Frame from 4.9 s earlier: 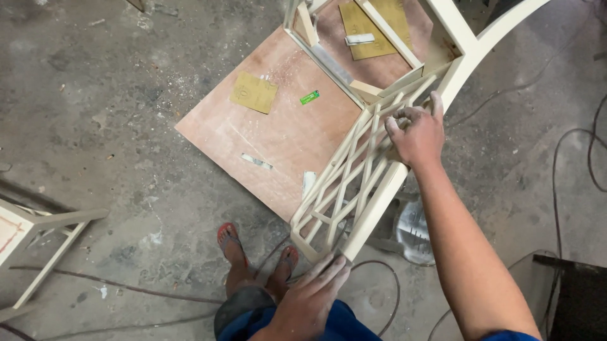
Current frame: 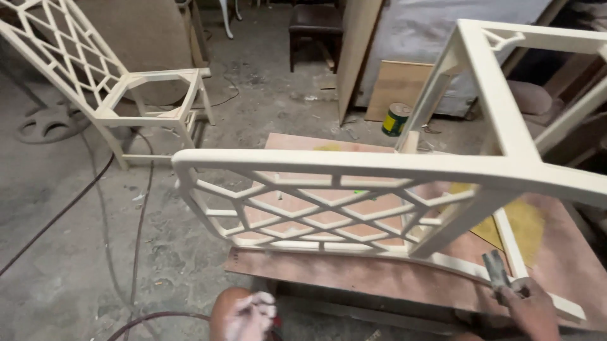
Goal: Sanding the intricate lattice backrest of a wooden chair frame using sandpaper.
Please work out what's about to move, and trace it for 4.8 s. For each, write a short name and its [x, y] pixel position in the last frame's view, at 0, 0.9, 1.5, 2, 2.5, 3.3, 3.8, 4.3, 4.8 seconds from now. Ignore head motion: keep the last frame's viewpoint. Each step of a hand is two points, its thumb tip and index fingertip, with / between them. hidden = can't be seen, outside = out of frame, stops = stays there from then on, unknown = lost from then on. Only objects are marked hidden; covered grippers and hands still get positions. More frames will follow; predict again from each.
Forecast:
folded grey sandpaper: [496, 273] hidden hidden [451, 218] [460, 203] [426, 207] [440, 204] [433, 205] [434, 201]
thin narrow sandpaper strip: hidden [272, 190] hidden hidden [306, 121] stops
left hand: [249, 305]/[269, 303] [270, 187]/[265, 190] unknown

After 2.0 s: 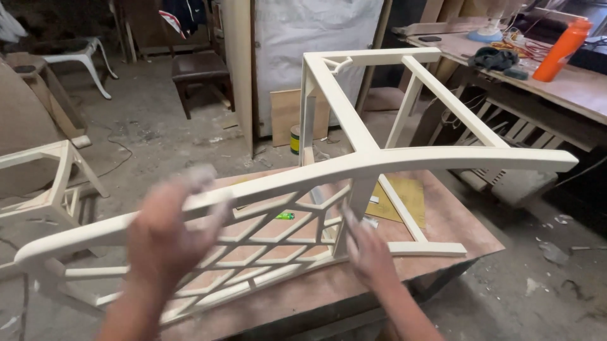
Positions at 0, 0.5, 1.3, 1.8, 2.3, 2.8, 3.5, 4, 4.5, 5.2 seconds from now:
folded grey sandpaper: [347, 216] [349, 200] [326, 213] [336, 207] [330, 210] [329, 206] [336, 211] [332, 217] [298, 231] [304, 232]
left hand: [232, 207]/[217, 180] [202, 175]/[191, 167] [206, 171]/[193, 171] [209, 171]/[196, 172] [209, 171]/[196, 171] [209, 170]/[196, 171] [205, 168]/[197, 175] [205, 169]/[194, 169] [210, 168]/[193, 164] [210, 168]/[192, 164]
right hand: [349, 237]/[343, 207] [345, 219]/[346, 205] [327, 226]/[328, 201] [340, 215]/[339, 213] [329, 207]/[327, 215] [327, 207]/[327, 218] [336, 195]/[343, 224] [334, 203]/[334, 228] [309, 204]/[308, 230] [308, 204]/[303, 222]

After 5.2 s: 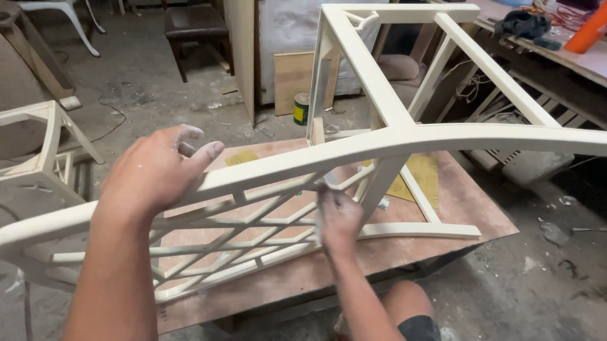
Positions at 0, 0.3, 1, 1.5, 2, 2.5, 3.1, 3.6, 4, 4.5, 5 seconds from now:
folded grey sandpaper: [321, 216] [321, 210] [302, 222] [295, 218] [322, 210] [310, 211] [345, 205] [339, 209] [339, 203] [322, 204] [354, 234]
right hand: [326, 186]/[319, 205] [329, 192]/[327, 185] [316, 192]/[314, 179] [312, 193]/[315, 179] [306, 210]/[332, 185] [306, 211]/[321, 186] [347, 212]/[350, 191] [334, 213]/[341, 190] [335, 212]/[342, 190] [322, 207]/[319, 187] [348, 236]/[347, 215]

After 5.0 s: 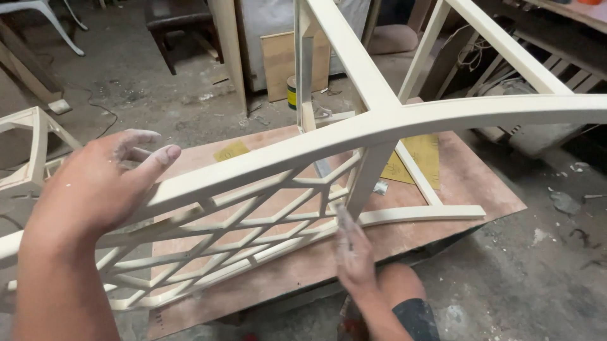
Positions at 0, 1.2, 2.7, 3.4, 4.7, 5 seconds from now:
folded grey sandpaper: [342, 227] [353, 217] [344, 202] [337, 203] [342, 209] [340, 208]
thin narrow sandpaper strip: [138, 154] [137, 151] [127, 161] stops
right hand: [336, 230]/[335, 207] [355, 223]/[346, 200] [343, 215]/[346, 189] [331, 210]/[337, 187] [349, 200]/[339, 220] [340, 198]/[338, 224]

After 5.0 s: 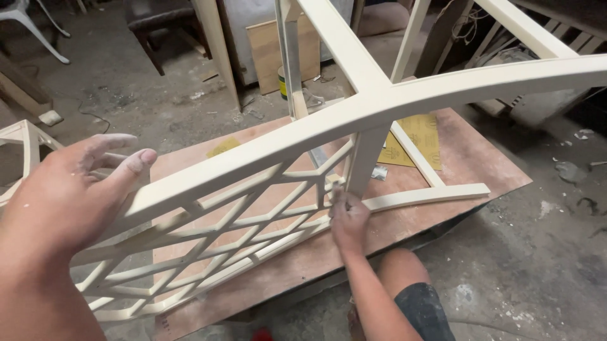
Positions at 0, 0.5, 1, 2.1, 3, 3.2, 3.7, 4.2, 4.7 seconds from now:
folded grey sandpaper: [337, 199] [339, 193] [337, 195] [335, 196] [337, 212] [333, 214] [328, 215] [330, 210] [347, 227]
right hand: [336, 188]/[336, 216] [338, 188]/[336, 211] [340, 181]/[338, 208] [336, 188]/[332, 201] [340, 186]/[336, 200] [333, 190]/[329, 194] [328, 186]/[324, 200] [328, 178]/[325, 189] [341, 197]/[343, 199]

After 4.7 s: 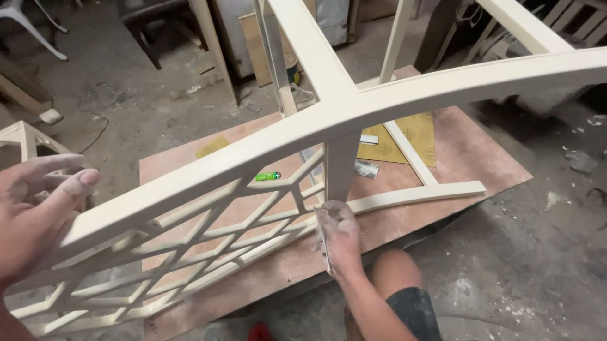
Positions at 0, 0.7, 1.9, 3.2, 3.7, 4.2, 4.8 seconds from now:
folded grey sandpaper: [323, 239] [302, 215] [323, 226] [325, 225] [329, 221] [333, 224] [333, 217]
left hand: [93, 177]/[90, 164] [68, 185]/[70, 174] [95, 178]/[92, 165] [100, 175]/[90, 168] [95, 182]/[91, 189] [83, 190]/[83, 195] [87, 190]/[83, 197]
right hand: [317, 208]/[320, 209] [291, 217]/[305, 193] [316, 227]/[316, 209] [323, 234]/[321, 208] [334, 228]/[324, 211] [337, 225]/[326, 210] [335, 221]/[332, 212]

